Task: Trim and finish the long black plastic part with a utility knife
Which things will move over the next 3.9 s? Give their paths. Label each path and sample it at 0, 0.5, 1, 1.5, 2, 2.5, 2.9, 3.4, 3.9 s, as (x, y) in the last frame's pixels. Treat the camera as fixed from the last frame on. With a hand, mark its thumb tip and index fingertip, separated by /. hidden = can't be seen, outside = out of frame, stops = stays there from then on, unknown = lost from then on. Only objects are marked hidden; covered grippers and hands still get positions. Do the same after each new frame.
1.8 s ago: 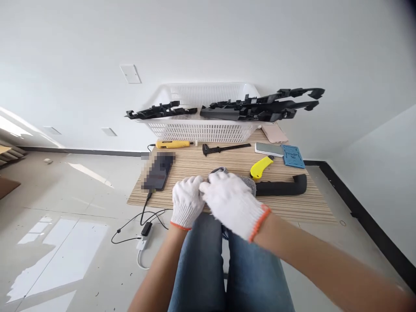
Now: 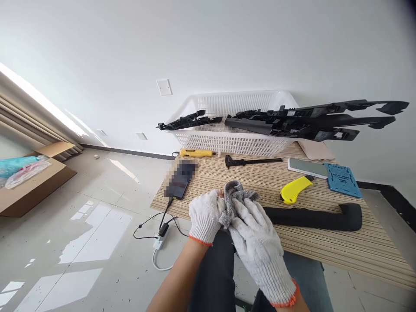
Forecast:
grey cleaning cloth: (234, 199) (258, 205) (273, 209) (227, 206) (232, 203) (332, 213) (231, 200) (334, 198) (315, 193)
long black plastic part: (283, 216) (283, 214) (259, 212) (274, 215) (265, 210) (258, 216) (267, 214) (262, 212) (261, 223)
left hand: (218, 191)/(216, 203) (218, 191)/(215, 201) (214, 190)/(212, 201) (209, 194)/(208, 208) (204, 194)/(203, 207) (209, 189)/(206, 202) (210, 191)/(207, 199) (210, 190)/(207, 201) (207, 191)/(204, 204)
right hand: (233, 223)/(227, 214) (277, 221)/(269, 211) (289, 230)/(284, 216) (233, 228)/(233, 214) (228, 235)/(232, 218) (309, 244)/(314, 230) (223, 236)/(226, 218) (337, 229)/(337, 214) (341, 197)/(333, 210)

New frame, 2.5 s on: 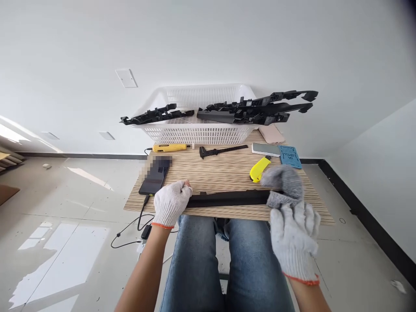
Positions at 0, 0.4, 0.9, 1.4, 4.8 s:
grey cleaning cloth: (283, 185) (207, 188) (283, 173) (273, 172) (262, 178)
long black plastic part: (231, 198) (238, 195) (234, 194) (234, 204) (258, 217)
left hand: (186, 182)/(185, 195) (187, 184)/(185, 193) (187, 183)/(185, 194) (184, 184)/(182, 197) (181, 192)/(182, 204)
right hand: (269, 212)/(273, 201) (201, 222)/(203, 206) (288, 196)/(288, 186) (289, 171)/(286, 183) (199, 220)/(203, 201)

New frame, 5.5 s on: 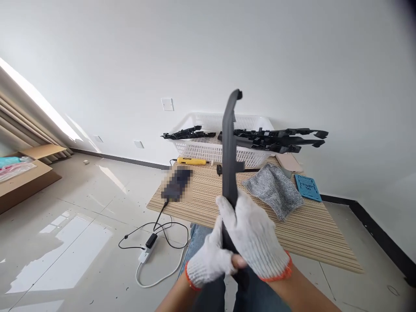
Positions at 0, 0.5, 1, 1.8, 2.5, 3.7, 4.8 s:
long black plastic part: (229, 178) (214, 201) stops
black caliper: (244, 170) (233, 172) (236, 177) (228, 172) (250, 165) (228, 177) (222, 177)
left hand: (240, 250)/(234, 223) (229, 244)/(226, 246) (218, 238)/(226, 221) (208, 222)/(222, 223) (210, 222)/(224, 219) (210, 222)/(222, 236) (219, 221)/(227, 219)
right hand: (218, 200)/(224, 204) (246, 176)/(239, 172) (244, 177)/(242, 176) (234, 179)/(241, 185) (245, 170)/(243, 170) (226, 185)/(222, 187) (219, 184)/(221, 193)

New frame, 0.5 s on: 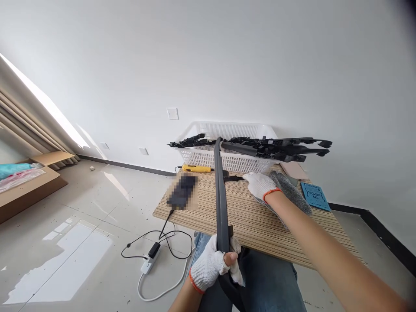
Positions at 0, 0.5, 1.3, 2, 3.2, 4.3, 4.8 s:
black caliper: (239, 179) (242, 184) (236, 180) (257, 173) (235, 185) stops
left hand: (238, 253)/(234, 256) (226, 247)/(233, 229) (215, 230)/(229, 231) (218, 230)/(231, 228) (217, 230)/(230, 245) (226, 229)/(234, 227) (239, 242)/(246, 244)
right hand: (252, 183)/(244, 179) (250, 184)/(248, 183) (241, 186)/(247, 192) (252, 178)/(249, 178) (232, 193)/(229, 194) (226, 191)/(227, 200) (226, 193)/(228, 190)

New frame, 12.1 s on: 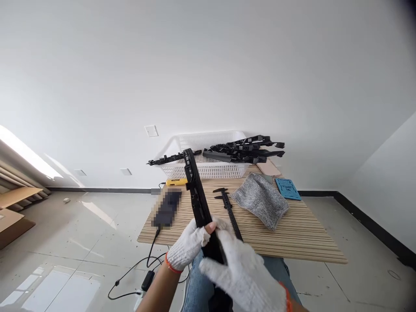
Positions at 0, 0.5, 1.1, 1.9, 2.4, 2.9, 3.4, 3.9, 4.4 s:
black caliper: (231, 212) (233, 208) (261, 173) (244, 174) (241, 180) (239, 187) (240, 192) (239, 194) (249, 207)
long black plastic part: (203, 215) (223, 221) (225, 227) (225, 235) (223, 233) (220, 255) (219, 265) (222, 266) (224, 267)
left hand: (220, 223)/(219, 233) (237, 237)/(231, 224) (237, 234)/(230, 241) (238, 243)/(229, 249) (237, 243)/(227, 248) (235, 257)/(223, 261) (234, 282)/(229, 284) (238, 282)/(231, 284) (238, 279)/(233, 282)
right hand: (208, 252)/(211, 231) (234, 216)/(236, 208) (266, 188)/(266, 198) (252, 166)/(256, 174) unknown

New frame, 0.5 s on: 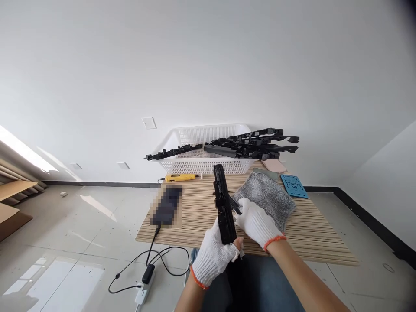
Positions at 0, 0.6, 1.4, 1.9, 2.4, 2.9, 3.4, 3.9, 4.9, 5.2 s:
black caliper: (235, 206) (271, 171) (251, 171) (247, 179) (244, 186) (246, 192) (245, 194) (255, 207) (267, 215) (275, 205)
long black plastic part: (226, 221) (229, 228) (229, 236) (227, 234) (225, 259) (224, 271) (227, 272) (229, 272) (236, 273) (237, 272)
left hand: (241, 238)/(234, 224) (242, 236)/(233, 242) (243, 246)/(233, 251) (242, 246)/(230, 250) (241, 261)/(227, 264) (242, 292)/(235, 292) (246, 292)/(238, 291) (245, 286)/(239, 288) (253, 285)/(247, 287) (254, 287)/(248, 289)
right hand: (237, 215)/(239, 206) (277, 188)/(275, 198) (261, 163)/(264, 172) unknown

